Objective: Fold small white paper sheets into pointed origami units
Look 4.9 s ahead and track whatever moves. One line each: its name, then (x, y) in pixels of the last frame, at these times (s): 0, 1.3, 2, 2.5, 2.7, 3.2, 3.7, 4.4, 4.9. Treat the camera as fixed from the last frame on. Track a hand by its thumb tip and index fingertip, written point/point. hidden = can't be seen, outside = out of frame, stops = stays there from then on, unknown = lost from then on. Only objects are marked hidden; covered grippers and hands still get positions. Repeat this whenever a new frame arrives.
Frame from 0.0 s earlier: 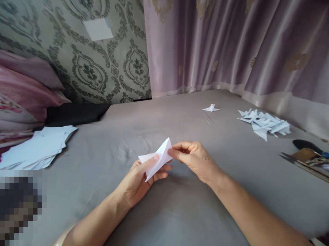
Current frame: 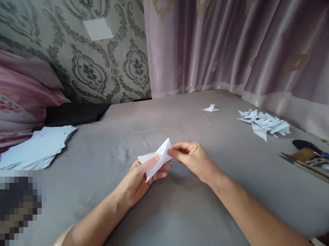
folded white origami paper: (157, 159) (159, 146) (161, 145) (162, 143) stops
left hand: (161, 156)/(166, 154) (166, 160)/(166, 159) (167, 155)/(166, 159) (165, 150)/(165, 154) (166, 149)/(165, 154) (166, 149)/(165, 153) (165, 149)/(164, 153) (165, 149)/(164, 154) (160, 150)/(161, 145)
right hand: (169, 150)/(166, 151) (178, 153)/(170, 150) (175, 156)/(173, 159) (177, 153)/(176, 156) (177, 152)/(177, 156) (176, 153)/(179, 156) (176, 160)/(170, 155) (179, 157)/(172, 158) (173, 160)/(167, 154)

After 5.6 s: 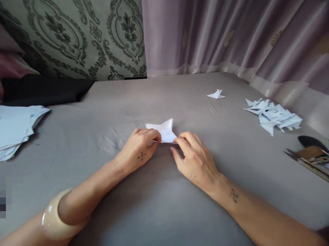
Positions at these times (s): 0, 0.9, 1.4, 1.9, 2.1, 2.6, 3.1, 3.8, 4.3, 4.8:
folded white origami paper: (163, 133) (165, 131) (162, 131) (160, 131) (159, 131) (158, 131) (157, 129) (166, 131) (164, 132) (163, 133)
left hand: (154, 142)/(159, 144) (156, 150)/(158, 151) (154, 144)/(155, 149) (153, 144)/(153, 148) (153, 144)/(152, 148) (153, 144)/(151, 145) (157, 145)/(164, 149) (163, 153)/(167, 147) (164, 156)/(167, 145) (166, 161)/(167, 145)
right hand: (176, 148)/(173, 146) (172, 146)/(170, 150) (167, 139)/(171, 146) (166, 137)/(171, 142) (166, 137)/(170, 142) (166, 137)/(169, 142) (169, 138)/(164, 141) (179, 142)/(174, 139) (177, 147)/(167, 140) (176, 150)/(166, 142)

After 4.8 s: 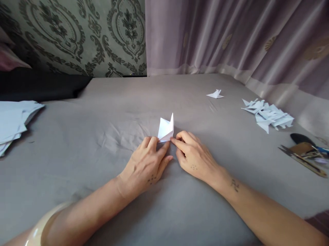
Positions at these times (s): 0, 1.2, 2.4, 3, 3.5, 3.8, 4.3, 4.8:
left hand: (171, 157)/(170, 142) (149, 147)/(146, 154) (160, 145)/(172, 143) (159, 145)/(164, 144) (162, 144)/(169, 137) (167, 145)/(165, 147) (168, 140)/(164, 145) (167, 138)/(163, 144)
right hand: (180, 147)/(170, 139) (169, 152)/(162, 142) (172, 148)/(178, 132) (177, 136)/(169, 121) (183, 147)/(172, 145) (181, 148)/(174, 147) (177, 144)/(175, 146) (177, 142)/(177, 145)

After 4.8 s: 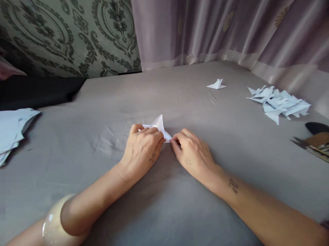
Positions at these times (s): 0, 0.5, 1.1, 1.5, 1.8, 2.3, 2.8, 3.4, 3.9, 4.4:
folded white origami paper: (159, 128) (159, 128) (159, 128) (159, 127) (159, 127) (158, 129) (158, 129) (159, 130) (167, 128) (169, 129)
left hand: (162, 138)/(159, 144) (163, 138)/(160, 145) (163, 138)/(160, 145) (162, 137)/(160, 145) (161, 138)/(159, 142) (157, 138)/(155, 140) (153, 132)/(152, 138) (153, 134)/(154, 136) (157, 140)/(161, 137) (159, 150)/(160, 146)
right hand: (173, 141)/(174, 144) (186, 147)/(175, 146) (186, 150)/(172, 145) (182, 150)/(170, 152) (177, 154)/(166, 151) (172, 155)/(161, 144) (172, 153)/(161, 143) (172, 154)/(164, 149) (175, 140)/(173, 146) (176, 148)/(171, 151)

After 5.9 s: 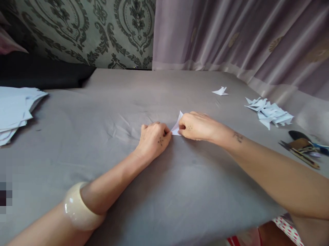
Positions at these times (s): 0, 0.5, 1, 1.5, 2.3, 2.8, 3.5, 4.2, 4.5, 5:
folded white origami paper: (177, 125) (177, 127) (180, 126) (188, 126) (184, 124) (183, 124) (183, 124) (182, 124) stops
left hand: (169, 133)/(168, 138) (166, 130)/(171, 130) (181, 143)/(181, 141) (185, 147)/(182, 139) (187, 152)/(184, 138) (184, 151)/(183, 136) (185, 151)/(182, 138) (170, 132)/(172, 133) (171, 132)/(170, 136) (171, 133)/(169, 137)
right hand: (184, 130)/(183, 134) (186, 132)/(183, 134) (190, 131)/(186, 135) (200, 137)/(194, 138) (193, 145)/(186, 135) (191, 148)/(185, 136) (189, 148)/(184, 136) (185, 140)/(186, 146) (190, 143)/(187, 147) (185, 143)/(179, 140)

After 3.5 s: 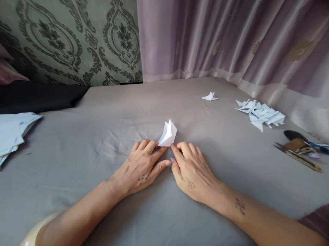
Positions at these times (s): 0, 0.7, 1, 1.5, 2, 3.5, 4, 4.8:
folded white origami paper: (168, 135) (166, 135) (166, 135) (166, 135) (165, 135) (163, 137) (163, 141) (175, 137)
left hand: (169, 163)/(169, 148) (155, 144)/(157, 144) (157, 144)/(156, 148) (156, 145)/(156, 149) (155, 143)/(156, 148) (145, 133)/(146, 136) (145, 133)/(143, 127) (164, 130)/(165, 128)
right hand: (174, 159)/(170, 147) (170, 152)/(172, 157) (176, 153)/(174, 158) (171, 154)/(166, 151) (164, 158)/(163, 150) (163, 163)/(156, 149) (164, 160)/(161, 151) (191, 137)/(186, 124)

